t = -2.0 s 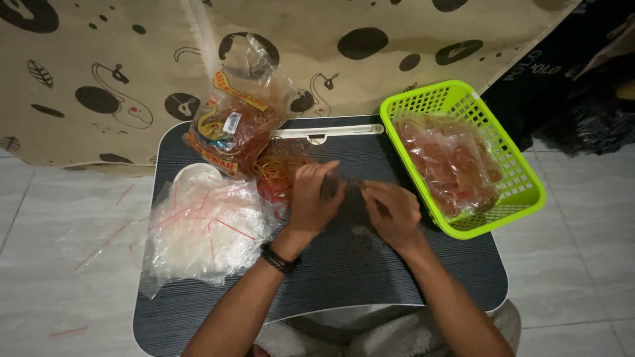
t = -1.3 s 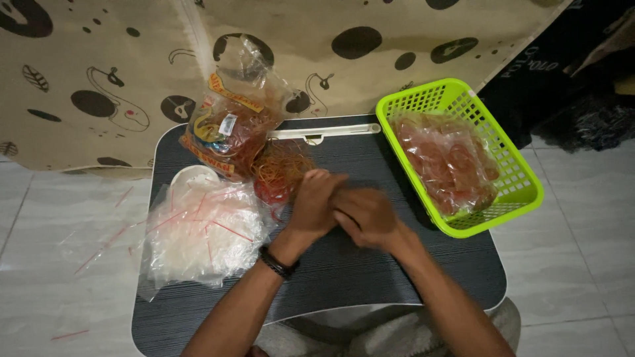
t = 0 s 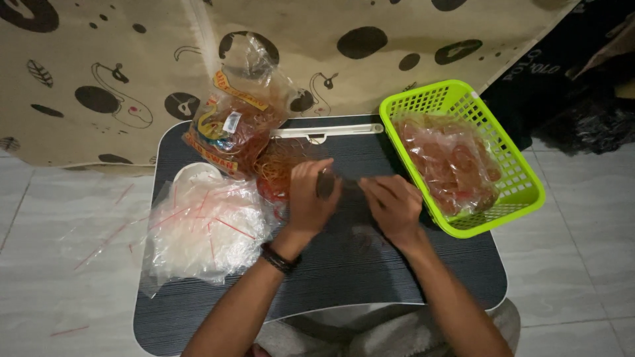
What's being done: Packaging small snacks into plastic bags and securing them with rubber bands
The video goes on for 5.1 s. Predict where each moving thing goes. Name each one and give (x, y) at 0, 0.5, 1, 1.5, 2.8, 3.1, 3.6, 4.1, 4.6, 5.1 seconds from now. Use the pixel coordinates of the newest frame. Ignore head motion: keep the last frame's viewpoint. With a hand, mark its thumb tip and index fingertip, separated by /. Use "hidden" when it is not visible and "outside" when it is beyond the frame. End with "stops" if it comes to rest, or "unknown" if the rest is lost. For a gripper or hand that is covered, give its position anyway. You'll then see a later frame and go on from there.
small clear plastic bag of rubber bands: (325, 185) (336, 188) (343, 195) (341, 194) (323, 183) (333, 188) (338, 192) (305, 180) (313, 180) (347, 197)
left hand: (340, 178)/(332, 159) (339, 192)/(342, 168) (345, 202)/(355, 174) (346, 201)/(350, 180) (338, 177)/(328, 161) (348, 186)/(342, 169) (341, 195)/(344, 175) (324, 171)/(309, 158) (327, 171)/(315, 157) (349, 200)/(353, 184)
right hand: (363, 180)/(360, 177) (340, 206)/(334, 198) (337, 228)/(332, 213) (335, 219)/(331, 200) (367, 183)/(370, 182) (367, 185)/(365, 190) (335, 212)/(330, 200) (333, 202)/(329, 175) (353, 180)/(355, 179) (349, 193)/(353, 190)

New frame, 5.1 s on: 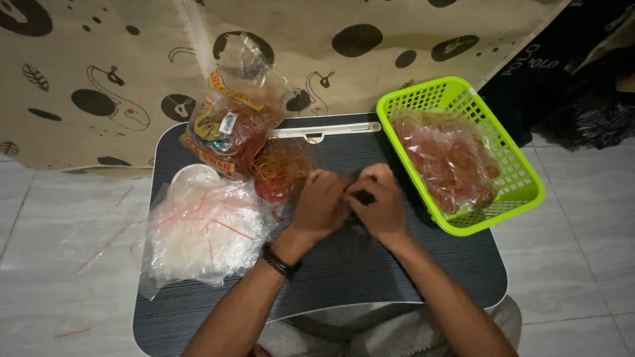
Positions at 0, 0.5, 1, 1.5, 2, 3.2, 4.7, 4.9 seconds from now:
small clear plastic bag of rubber bands: (345, 196) (346, 202) (332, 194) (303, 174) (309, 178) (323, 185) (310, 179) (311, 179)
left hand: (348, 200)/(352, 184) (361, 212)/(361, 194) (344, 191)/(344, 170) (315, 165)/(308, 154) (321, 166)/(312, 153) (339, 180)/(330, 165) (325, 170)/(314, 158) (326, 171)/(314, 158)
right hand: (348, 192)/(352, 190) (350, 201)/(350, 161) (341, 207)/(335, 183) (336, 213)/(334, 196) (339, 214)/(335, 217) (365, 191)/(354, 185) (330, 246)/(330, 243) (335, 224)/(334, 224)

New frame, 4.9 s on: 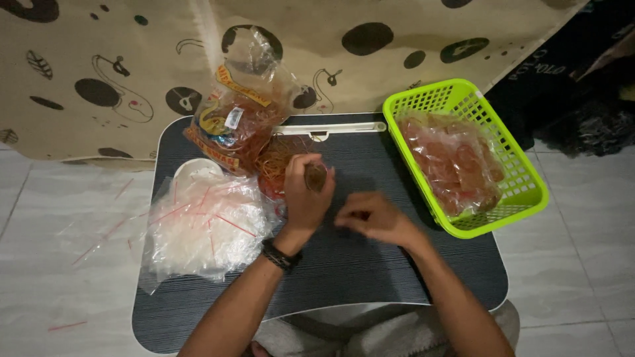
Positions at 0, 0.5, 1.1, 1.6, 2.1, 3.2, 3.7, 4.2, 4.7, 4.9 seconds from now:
small clear plastic bag of rubber bands: (316, 178) (334, 186) (347, 198) (324, 180) (324, 180) (342, 195) (334, 188) (345, 197) (345, 186) (344, 194)
left hand: (331, 170)/(319, 156) (347, 182)/(341, 168) (350, 202)/(355, 186) (337, 176)/(332, 163) (336, 175)/(330, 163) (350, 194)/(351, 181) (347, 186)/(343, 172) (352, 197)/(356, 183) (352, 187)/(357, 170) (349, 186)/(355, 165)
right hand: (338, 223)/(336, 223) (362, 185)/(358, 183) (336, 223)/(339, 218) (352, 195)/(351, 191) (368, 231)/(369, 223) (341, 208)/(339, 199) (357, 220)/(352, 196) (337, 220)/(337, 206) (355, 188)/(363, 156) (350, 184)/(348, 173)

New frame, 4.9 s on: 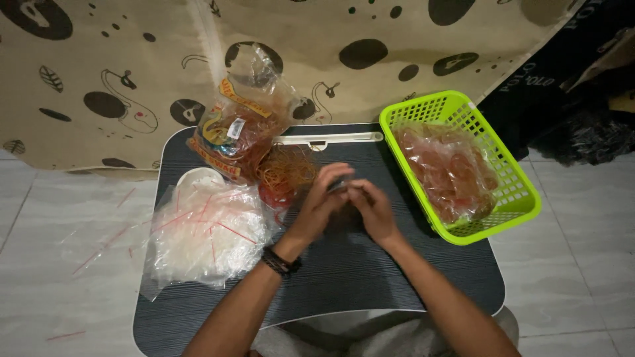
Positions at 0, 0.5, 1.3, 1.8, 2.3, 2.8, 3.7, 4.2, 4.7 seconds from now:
left hand: (347, 192)/(353, 172) (340, 183)/(348, 194) (351, 191)/(350, 192) (357, 202)/(354, 194) (345, 184)/(347, 192) (342, 181)/(343, 191) (339, 184)/(341, 190) (343, 186)/(343, 191) (337, 183)/(339, 190)
right hand: (349, 190)/(347, 180) (366, 176)/(361, 184) (360, 175)/(357, 188) (362, 177)/(359, 191) (368, 173)/(360, 187) (367, 172)/(356, 184) (363, 176)/(358, 183) (358, 179)/(356, 183) (364, 177)/(358, 188)

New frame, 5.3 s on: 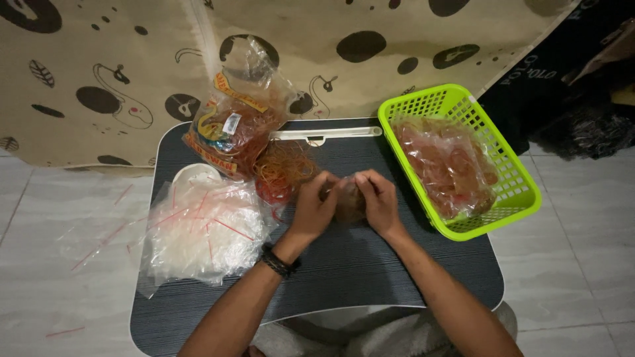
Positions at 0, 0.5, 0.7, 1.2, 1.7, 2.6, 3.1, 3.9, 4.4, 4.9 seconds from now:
small clear plastic bag of rubber bands: (348, 200) (348, 202) (350, 205) (350, 206) (350, 207) (474, 162) hidden hidden hidden hidden
small empty clear plastic bag: hidden hidden hidden hidden hidden hidden hidden (344, 184) (351, 161) (318, 158)
left hand: (344, 182)/(343, 188) (345, 190)/(342, 193) (346, 191)/(343, 192) (344, 191)/(345, 192) (343, 188)/(345, 190) (353, 195)/(345, 205) (359, 195)/(353, 201) (335, 182)/(349, 172) (336, 174)/(336, 175) (338, 172)/(331, 178)
right hand: (358, 174)/(351, 183) (360, 185)/(351, 190) (364, 189)/(354, 194) (362, 189)/(353, 194) (361, 184)/(353, 192) (460, 158)/(488, 135) (216, 260)/(206, 227) (354, 162)/(351, 172) (379, 164)/(390, 151) (333, 186)/(333, 175)

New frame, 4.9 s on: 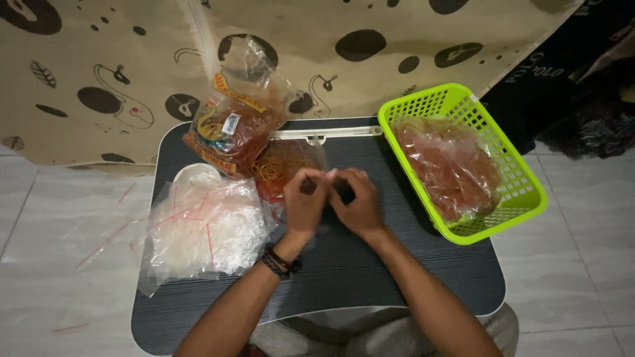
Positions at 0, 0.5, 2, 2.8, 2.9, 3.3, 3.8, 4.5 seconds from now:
small empty clear plastic bag: (316, 161) (314, 161) (336, 188) (325, 193) (324, 193) (332, 197) (309, 183) (288, 178)
left hand: (335, 174)/(328, 181) (335, 178)/(331, 181) (341, 195)/(336, 168) (341, 193)/(330, 174) (337, 194)/(327, 172) (339, 186)/(338, 178) (335, 179)/(313, 163) (307, 165)/(288, 157)
right hand: (330, 189)/(331, 178) (334, 185)/(330, 174) (334, 186)/(337, 175) (320, 212)/(318, 188) (319, 211)/(316, 184) (316, 222)/(311, 206) (352, 177)/(351, 167) (318, 142)/(317, 138)

